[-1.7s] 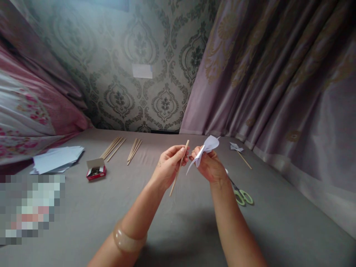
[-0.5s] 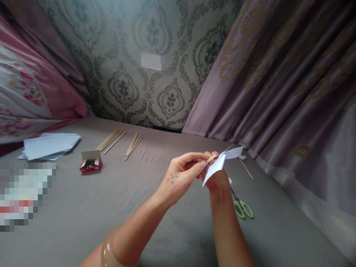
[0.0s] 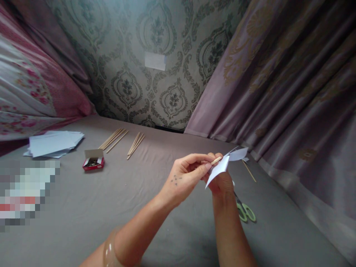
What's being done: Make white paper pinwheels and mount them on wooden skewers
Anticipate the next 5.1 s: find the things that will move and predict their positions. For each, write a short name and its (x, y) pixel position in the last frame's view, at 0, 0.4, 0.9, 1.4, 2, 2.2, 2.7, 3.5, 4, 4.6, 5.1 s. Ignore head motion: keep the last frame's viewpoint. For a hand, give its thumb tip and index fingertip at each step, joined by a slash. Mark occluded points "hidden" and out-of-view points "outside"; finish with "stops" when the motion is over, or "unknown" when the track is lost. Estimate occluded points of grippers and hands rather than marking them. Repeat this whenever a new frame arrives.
white paper pinwheel: (225, 162) (225, 163) (221, 160) (205, 152) (198, 155) (198, 156) (197, 158) (198, 158) (198, 157) (201, 160) (205, 163)
wooden skewer: (214, 162) (214, 163) (213, 160) (200, 169) (189, 176) (190, 176) (190, 177) (191, 177) (191, 176) (193, 178) (194, 180)
left hand: (216, 166)/(216, 162) (217, 167)/(217, 163) (214, 165)/(215, 163) (203, 163)/(197, 164) (191, 170)/(195, 160) (191, 165)/(194, 155) (194, 163)/(191, 149) (196, 164)/(194, 158) (195, 163)/(193, 162) (199, 166)/(196, 167) (203, 171)/(199, 172)
right hand: (218, 161)/(215, 162) (219, 161)/(216, 162) (216, 161)/(216, 162) (204, 156)/(204, 153) (197, 156)/(196, 154) (196, 156)/(195, 154) (194, 161)/(194, 158) (197, 162)/(195, 158) (196, 160)/(195, 157) (199, 161)/(199, 164) (204, 164)/(205, 169)

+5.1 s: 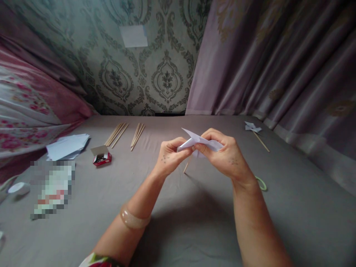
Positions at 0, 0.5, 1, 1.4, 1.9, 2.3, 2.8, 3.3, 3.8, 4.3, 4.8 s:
white paper pinwheel: (197, 142) (202, 135) (207, 132) (205, 134) (195, 131) (193, 130) (191, 129) (192, 130) stops
wooden skewer: (189, 161) (191, 157) (194, 155) (196, 158) (190, 154) stops
left hand: (197, 150)/(194, 152) (197, 150)/(193, 142) (191, 172)/(192, 169) (193, 180)/(195, 179) (191, 175)/(191, 174) (188, 173)/(189, 171) stops
right hand: (194, 143)/(198, 148) (201, 134)/(202, 136) (209, 131)/(209, 135) (204, 134)/(207, 139) (227, 124)/(216, 122) (221, 137)/(214, 120) (208, 145)/(201, 138) (211, 145)/(204, 133) (217, 143)/(210, 130) (215, 146)/(208, 137) (214, 148)/(208, 136)

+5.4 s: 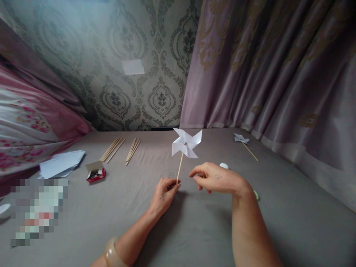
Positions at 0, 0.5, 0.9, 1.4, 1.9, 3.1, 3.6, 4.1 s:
white paper pinwheel: (186, 143) (188, 144) (187, 144) (189, 145) (182, 141) (176, 113) (226, 125) (228, 135)
wooden skewer: (181, 164) (181, 165) (181, 165) (181, 165) (178, 162) (188, 139) (237, 143) (234, 149)
left hand: (180, 184)/(182, 183) (179, 184)/(182, 184) (179, 185)/(181, 184) (180, 185)/(182, 184) (179, 182)/(180, 181) (174, 171)/(173, 171) (179, 175)/(176, 177) (178, 176)/(176, 177)
right hand: (197, 177)/(189, 175) (209, 165)/(202, 155) (206, 152)/(201, 138) (208, 158)/(203, 148) (196, 181)/(192, 187) (197, 161)/(194, 160) (243, 157)/(242, 157) (237, 156)/(241, 156)

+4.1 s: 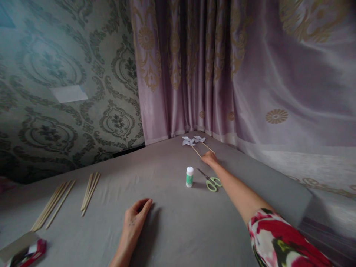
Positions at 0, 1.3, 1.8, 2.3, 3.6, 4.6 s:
left hand: (152, 200)/(152, 202) (153, 200)/(153, 202) (153, 200)/(153, 201) (152, 200)/(152, 202) (152, 206)/(156, 204) (138, 221)/(141, 215)
right hand: (201, 156)/(204, 155) (201, 157)/(204, 156) (201, 157)/(204, 157) (203, 159)/(205, 158) (183, 205)/(190, 213) (170, 214)/(175, 216)

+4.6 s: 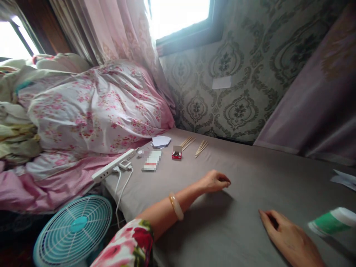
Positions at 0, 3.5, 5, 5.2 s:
white paper square: hidden (256, 175) (242, 147) (251, 151)
left hand: (229, 185)/(232, 184) (243, 170)/(236, 163) (247, 163)/(238, 165) (255, 166)/(244, 168)

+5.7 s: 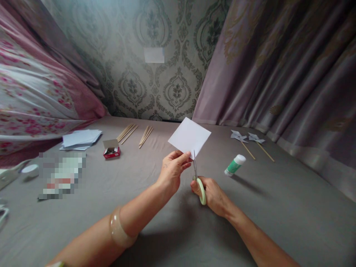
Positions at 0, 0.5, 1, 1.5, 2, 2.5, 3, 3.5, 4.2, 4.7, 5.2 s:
green-handled scissors: (197, 177) (197, 176) (197, 175) (197, 175) (197, 175) (199, 174) (199, 173) (199, 173) (199, 173) (199, 174) (215, 166)
left hand: (194, 152)/(188, 157) (195, 153)/(188, 158) (195, 154)/(189, 157) (195, 153)/(190, 157) (195, 153)/(189, 157) (199, 157)/(192, 161) (199, 157)/(192, 161) (198, 157)/(192, 161) (198, 157)/(192, 162) (197, 157)/(192, 160) (182, 153)/(178, 154)
right hand: (188, 182)/(196, 194) (189, 182)/(198, 194) (188, 182)/(198, 194) (187, 182)/(199, 194) (187, 181)/(199, 193) (189, 179)/(199, 191) (189, 178)/(199, 192) (190, 177)/(200, 192) (189, 178)/(201, 191) (189, 179)/(201, 192) (206, 164)/(202, 177)

